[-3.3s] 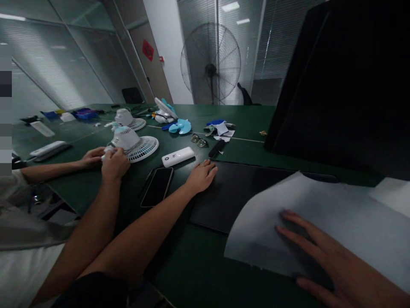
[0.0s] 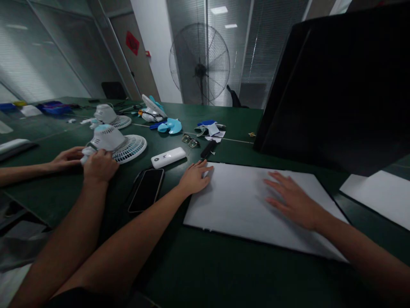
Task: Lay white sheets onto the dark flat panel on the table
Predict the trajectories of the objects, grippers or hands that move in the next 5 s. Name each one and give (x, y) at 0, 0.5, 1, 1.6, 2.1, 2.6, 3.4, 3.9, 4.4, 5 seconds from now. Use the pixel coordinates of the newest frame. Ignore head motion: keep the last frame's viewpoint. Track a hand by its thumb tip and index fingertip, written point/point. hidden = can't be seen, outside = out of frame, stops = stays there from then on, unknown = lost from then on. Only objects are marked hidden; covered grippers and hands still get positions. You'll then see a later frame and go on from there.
translucent white sheet: (382, 195) (363, 204) (350, 210) (303, 214) (285, 208) (272, 206) (269, 205) (269, 205) (269, 205) hidden
opaque bright white sheet: hidden hidden (381, 190) (381, 190) (381, 190) (381, 190) (381, 190) (363, 201) (339, 216) (295, 210)
left hand: (206, 178)/(213, 167) (213, 177)/(212, 170) (213, 177)/(212, 167) (219, 184)/(213, 168) (218, 181)/(212, 167) (212, 175)/(210, 166) stops

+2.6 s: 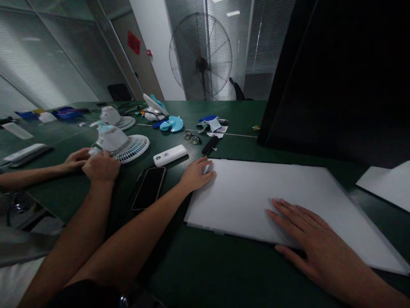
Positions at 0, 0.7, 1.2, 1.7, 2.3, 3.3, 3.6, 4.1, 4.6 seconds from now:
opaque bright white sheet: (391, 184) (391, 184) (373, 199) (348, 218) (299, 209) (278, 204) (277, 201) (278, 203) (284, 198)
left hand: (214, 172)/(212, 163) (216, 176)/(212, 163) (215, 175)/(212, 163) (216, 176)/(213, 163) (214, 175)/(212, 162) (208, 170)/(213, 162) (208, 173)/(212, 162) (208, 175)/(214, 164) (204, 165)/(212, 163)

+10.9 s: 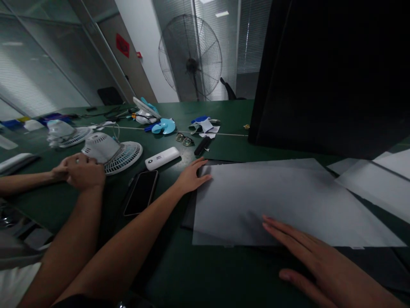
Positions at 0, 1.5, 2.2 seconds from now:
translucent grey-white sheet: (282, 204) (281, 209) (272, 207)
left hand: (211, 176)/(207, 161) (204, 171)/(206, 162) (201, 170)/(207, 162)
right hand: (281, 272)/(264, 230) (276, 259)/(259, 230) (278, 260)/(261, 231)

